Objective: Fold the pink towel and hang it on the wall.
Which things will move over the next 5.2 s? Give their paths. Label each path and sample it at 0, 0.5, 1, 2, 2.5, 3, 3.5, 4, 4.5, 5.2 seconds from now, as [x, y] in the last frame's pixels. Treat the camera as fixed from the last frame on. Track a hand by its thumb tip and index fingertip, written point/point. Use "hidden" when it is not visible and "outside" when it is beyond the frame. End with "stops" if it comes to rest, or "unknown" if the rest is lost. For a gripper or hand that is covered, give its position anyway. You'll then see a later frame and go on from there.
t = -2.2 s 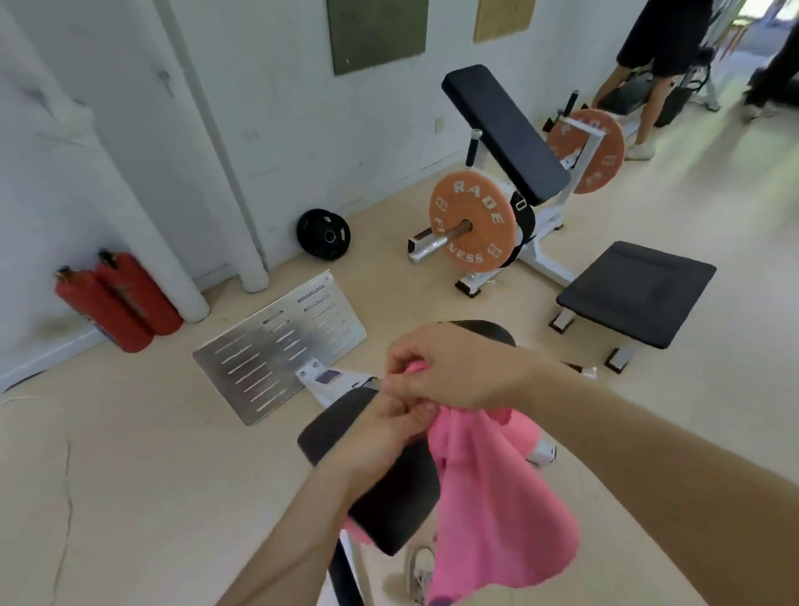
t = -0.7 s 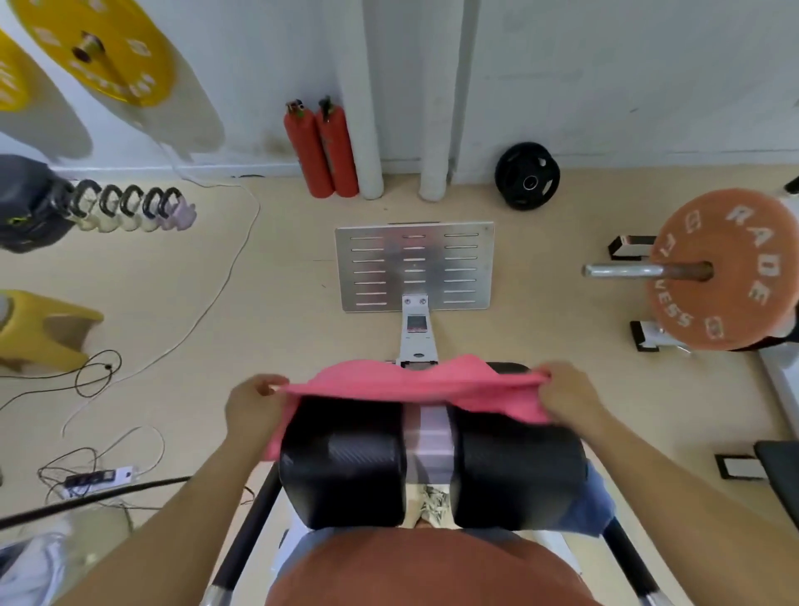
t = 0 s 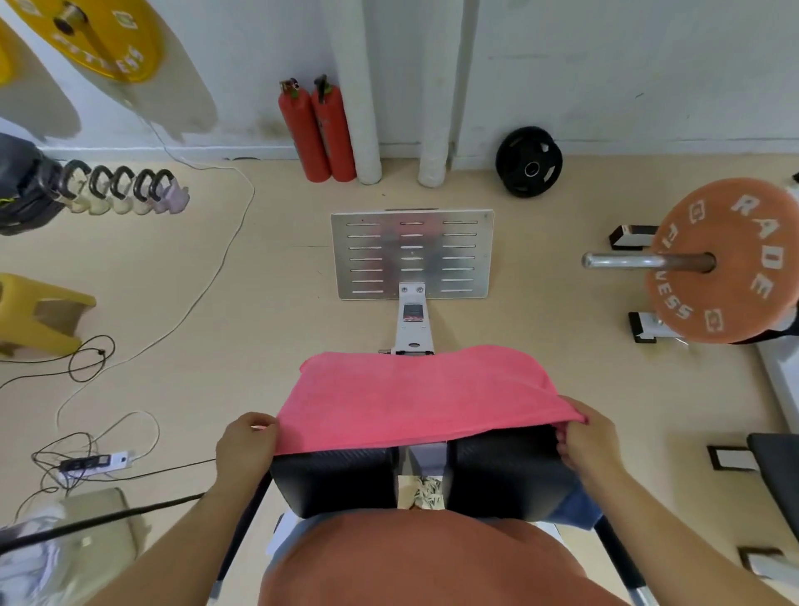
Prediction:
pink towel: [422, 396] [406, 389] [382, 373] [377, 360] [369, 312] [386, 351] [363, 296] [362, 319] [353, 280] [404, 292]
left hand: [273, 426]/[281, 425] [279, 434]/[284, 441] [340, 358]/[346, 319] [394, 314]/[393, 305] [369, 288]/[368, 277] [384, 272]/[403, 256] [360, 236]/[376, 207] [367, 238]/[372, 202] [298, 183]/[305, 170] [290, 253]/[292, 261]
right hand: [573, 432]/[546, 402] [544, 361]/[542, 350] [399, 346]/[413, 286] [387, 275]/[370, 267] [407, 242]/[391, 262] [380, 255]/[365, 253] [376, 238]/[352, 217] [375, 241]/[335, 228] [427, 276]/[421, 288] [501, 264]/[494, 268]

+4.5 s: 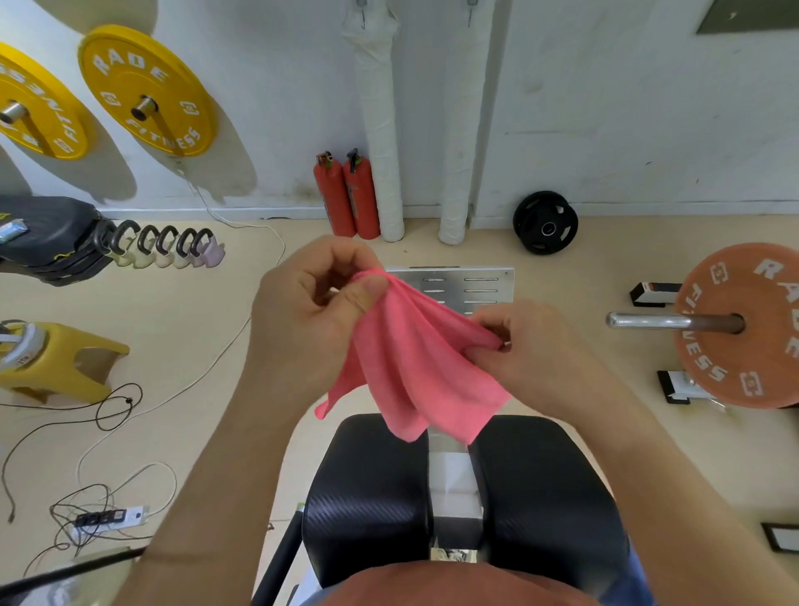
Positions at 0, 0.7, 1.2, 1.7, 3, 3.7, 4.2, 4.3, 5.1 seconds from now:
pink towel: [415, 360] [444, 359] [439, 314] [437, 463] [446, 455] [457, 454] [424, 419] [420, 415] [387, 358]
left hand: [375, 279]/[387, 273] [338, 321]/[340, 328] [363, 285]/[347, 290] [357, 487]/[359, 485] [365, 483]/[384, 479] [407, 401]/[429, 407] [423, 355]/[435, 338] [418, 348]/[426, 333] [339, 275]/[332, 254]
right hand: [476, 351]/[473, 365] [537, 334]/[530, 337] [550, 284]/[533, 269] [547, 519]/[526, 511] [549, 437]/[550, 464] [483, 401]/[494, 368] [427, 342]/[425, 319] [415, 341]/[430, 319] [468, 348]/[482, 341]

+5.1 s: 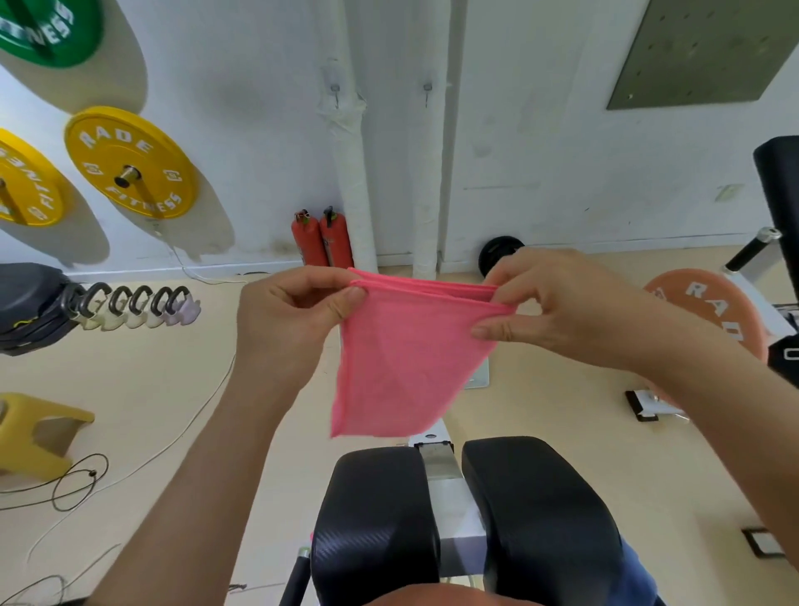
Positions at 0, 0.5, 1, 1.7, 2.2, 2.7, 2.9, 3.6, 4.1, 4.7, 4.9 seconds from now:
pink towel: [406, 352] [391, 355] [374, 434] [369, 546] [364, 556] [366, 562] [368, 576] [359, 602] [361, 595] [288, 584] outside
left hand: [361, 293]/[359, 275] [347, 295]/[356, 278] [315, 467]/[337, 458] outside outside outside outside outside outside [276, 545]/[289, 544] outside/[234, 568]
right hand: [470, 333]/[476, 336] [435, 303]/[450, 312] [438, 481]/[428, 486] outside outside outside outside outside [390, 569]/[395, 576] [324, 557]/[286, 534] outside

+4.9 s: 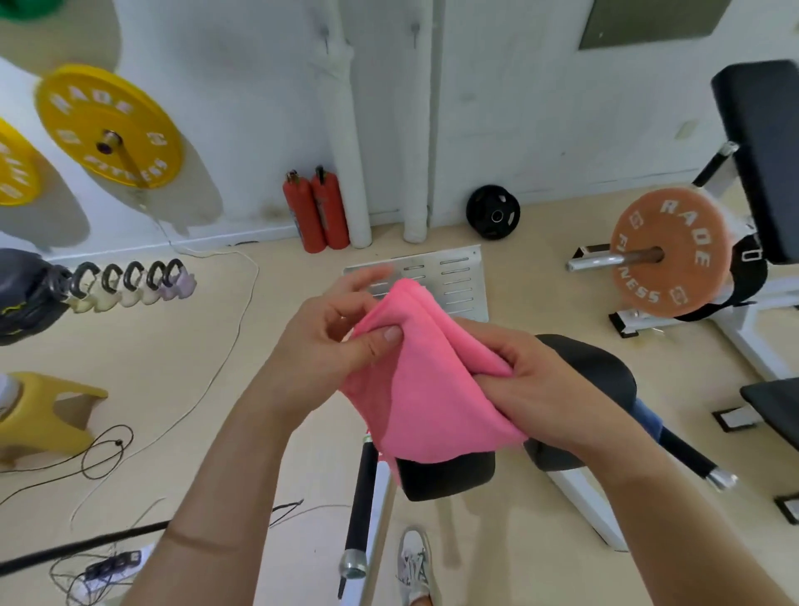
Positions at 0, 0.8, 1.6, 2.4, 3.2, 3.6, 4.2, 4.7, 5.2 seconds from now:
pink towel: [424, 379] [280, 341] [46, 196] outside outside [315, 29] [327, 56] [333, 75] [336, 87]
left hand: [404, 335]/[407, 325] [167, 280]/[185, 248] outside outside outside outside [319, 8]/[321, 7] [310, 41]/[310, 38] [317, 54]/[321, 52]
right hand: [457, 375]/[407, 335] [334, 478]/[359, 439] outside outside outside outside [316, 19]/[322, 21] [336, 45]/[337, 47] [334, 52]/[338, 50]

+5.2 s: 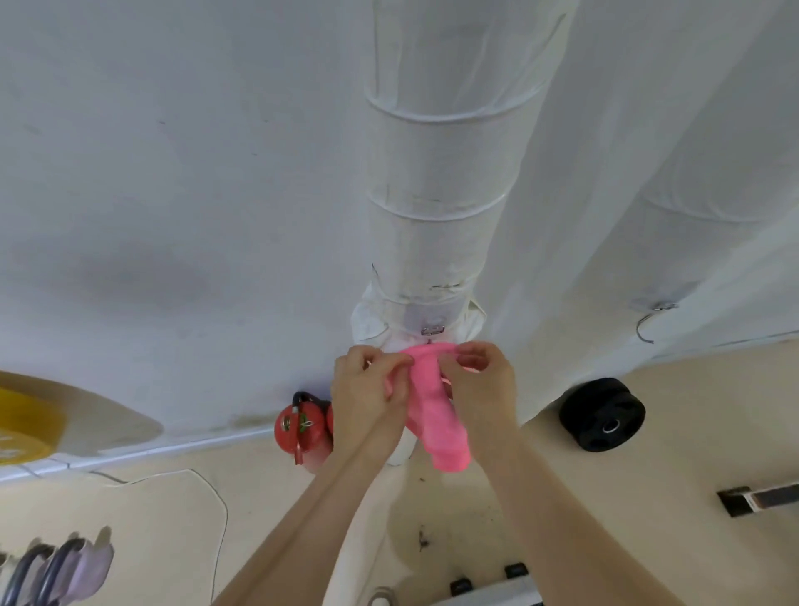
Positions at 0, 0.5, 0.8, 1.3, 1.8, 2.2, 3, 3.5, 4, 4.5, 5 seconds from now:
pink towel: [432, 402] [437, 410] [430, 401] [420, 386] stops
left hand: [401, 370]/[413, 359] [432, 393]/[438, 358] [410, 395]/[427, 364] outside outside outside unknown
right hand: [445, 357]/[456, 349] [437, 381]/[432, 361] [443, 401]/[445, 356] outside/[544, 587] outside unknown

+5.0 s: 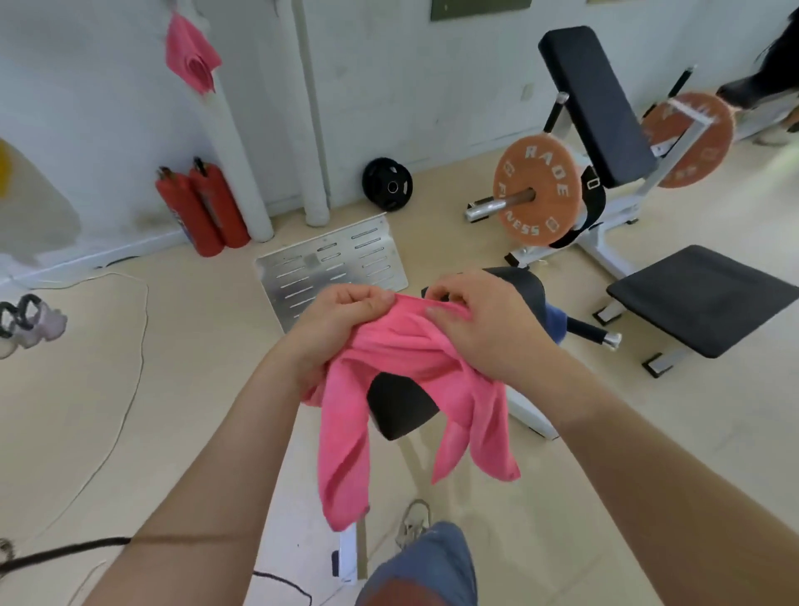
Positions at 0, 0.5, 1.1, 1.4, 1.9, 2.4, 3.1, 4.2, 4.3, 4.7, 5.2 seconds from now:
pink towel: [406, 362] [394, 185] [402, 145] [380, 153] [424, 310] [423, 305] [426, 223] [429, 187] [429, 188] [437, 169] [443, 167]
left hand: [398, 298]/[403, 313] [314, 52]/[335, 58] [306, 135]/[324, 118] [298, 191]/[313, 182] [347, 351]/[357, 343] [342, 361]/[347, 355] [417, 146]/[421, 113] [475, 24]/[475, 9] [467, 16]/[465, 6] [460, 19]/outside [469, 6]/outside
right hand: [427, 305]/[425, 308] [448, 103]/[446, 138] [474, 12]/[491, 6] [480, 87]/[503, 91] [519, 269]/[512, 270] [526, 265]/[519, 262] [428, 150]/[408, 109] [459, 40]/[456, 29] [458, 35]/[449, 36] [461, 36]/[460, 13] [468, 23]/outside

